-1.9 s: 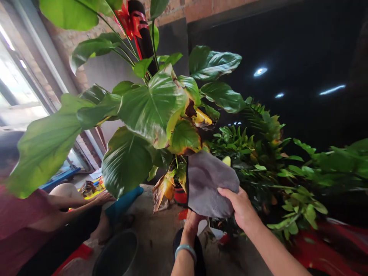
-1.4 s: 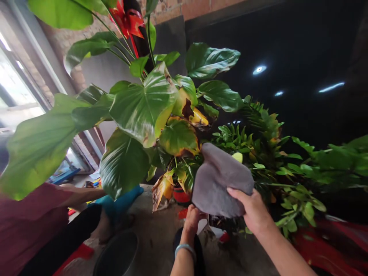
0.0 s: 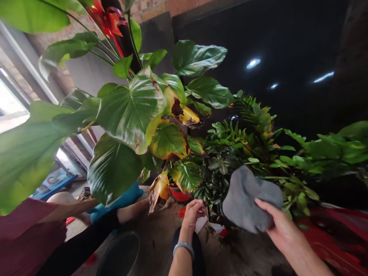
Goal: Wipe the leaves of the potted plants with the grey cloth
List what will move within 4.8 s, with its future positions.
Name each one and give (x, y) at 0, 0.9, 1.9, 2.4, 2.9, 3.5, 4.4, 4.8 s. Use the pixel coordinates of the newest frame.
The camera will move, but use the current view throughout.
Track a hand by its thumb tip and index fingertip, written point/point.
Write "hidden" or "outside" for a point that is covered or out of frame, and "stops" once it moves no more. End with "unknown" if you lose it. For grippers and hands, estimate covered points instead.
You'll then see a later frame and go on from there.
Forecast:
grey cloth: (250, 200) (253, 216) (230, 242) (219, 219) (209, 206) (226, 221) (246, 246) (236, 187)
right hand: (255, 199)/(256, 195) (265, 210)/(263, 209) (238, 228)/(236, 230) (220, 215)/(224, 215) (213, 204)/(218, 202) (229, 220)/(226, 218) (261, 254)/(252, 244) (260, 189)/(255, 186)

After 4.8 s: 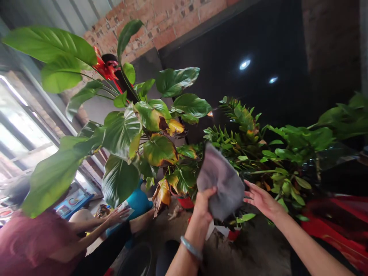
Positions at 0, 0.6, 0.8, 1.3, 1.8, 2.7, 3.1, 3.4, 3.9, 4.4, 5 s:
grey cloth: (221, 184) (239, 211) (227, 183) (237, 195) (235, 199) (229, 223) (193, 172) (212, 213) (206, 224) (213, 211) (215, 209)
left hand: (219, 192)/(214, 186) (232, 203)/(230, 201) (219, 182)/(216, 178) (227, 192)/(223, 182) (225, 193)/(222, 186) (222, 210)/(220, 206) (188, 174)/(189, 173) (202, 204)/(201, 200) (196, 211)/(199, 211) (206, 208)/(209, 208) (207, 207)/(211, 207)
right hand: (248, 184)/(245, 182) (254, 188)/(249, 193) (256, 186)/(248, 191) (258, 186)/(251, 194) (260, 188)/(247, 192) (258, 188)/(246, 192) (256, 188)/(245, 192) (257, 190)/(248, 194) (258, 191)/(247, 194) (253, 192)/(246, 194) (255, 192)/(247, 193)

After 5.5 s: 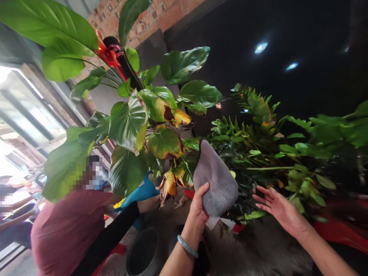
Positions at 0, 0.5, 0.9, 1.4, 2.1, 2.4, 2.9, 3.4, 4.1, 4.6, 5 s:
grey cloth: (215, 181) (220, 162) (233, 171) (255, 203) (230, 161) (253, 228) (249, 225) (241, 205) (232, 223) (230, 228) (204, 186)
left hand: (209, 187)/(210, 186) (214, 167)/(214, 166) (225, 168)/(224, 165) (248, 191)/(242, 185) (227, 164)/(222, 161) (244, 208)/(241, 202) (244, 208)/(240, 201) (238, 199)/(232, 191) (223, 210)/(220, 201) (218, 214)/(217, 206) (199, 188)/(197, 186)

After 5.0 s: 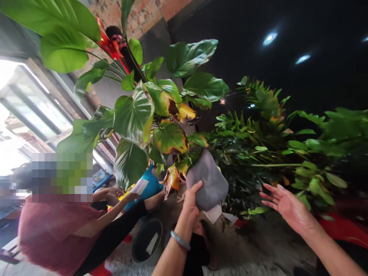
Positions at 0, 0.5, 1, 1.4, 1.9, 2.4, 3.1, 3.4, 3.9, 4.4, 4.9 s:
grey cloth: (208, 182) (198, 169) (192, 173) (230, 231) (234, 230) outside (246, 232) (224, 187) (218, 170) (226, 145) (232, 145)
left hand: (202, 183)/(200, 181) (195, 173)/(190, 171) (189, 175)/(184, 171) (222, 220)/(217, 214) (232, 221)/(226, 213) (258, 272)/(250, 251) (237, 226)/(230, 211) (221, 193)/(213, 186) (216, 177)/(212, 176) (222, 154)/(217, 152) (230, 150)/(224, 147)

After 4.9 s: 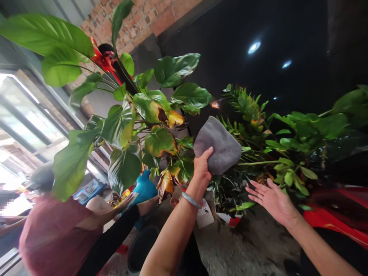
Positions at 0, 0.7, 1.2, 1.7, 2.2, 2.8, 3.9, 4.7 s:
grey cloth: (217, 146) (232, 177) (223, 167) (215, 158) (203, 160) (196, 173) (187, 169) (205, 200)
left hand: (215, 151)/(211, 149) (227, 172)/(223, 171) (220, 169)/(215, 167) (211, 163)/(208, 161) (200, 169)/(198, 167) (192, 178)/(191, 175) (189, 173)/(180, 171) (199, 193)/(196, 192)
right hand: (264, 180)/(253, 180) (262, 181)/(254, 183) (260, 181)/(252, 181) (259, 182)/(253, 182) (257, 183)/(251, 183) (251, 185)/(251, 186) stops

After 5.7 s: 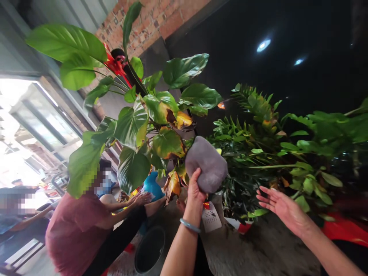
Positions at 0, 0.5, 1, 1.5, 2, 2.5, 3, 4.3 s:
grey cloth: (206, 165) (217, 157) (254, 189) (255, 219) (256, 229) (243, 211) (216, 177) (217, 216)
left hand: (201, 171)/(200, 168) (210, 157)/(209, 154) (241, 182)/(238, 177) (246, 205)/(242, 196) (247, 216)/(243, 205) (236, 205)/(231, 195) (212, 184)/(208, 178) (211, 206)/(207, 202)

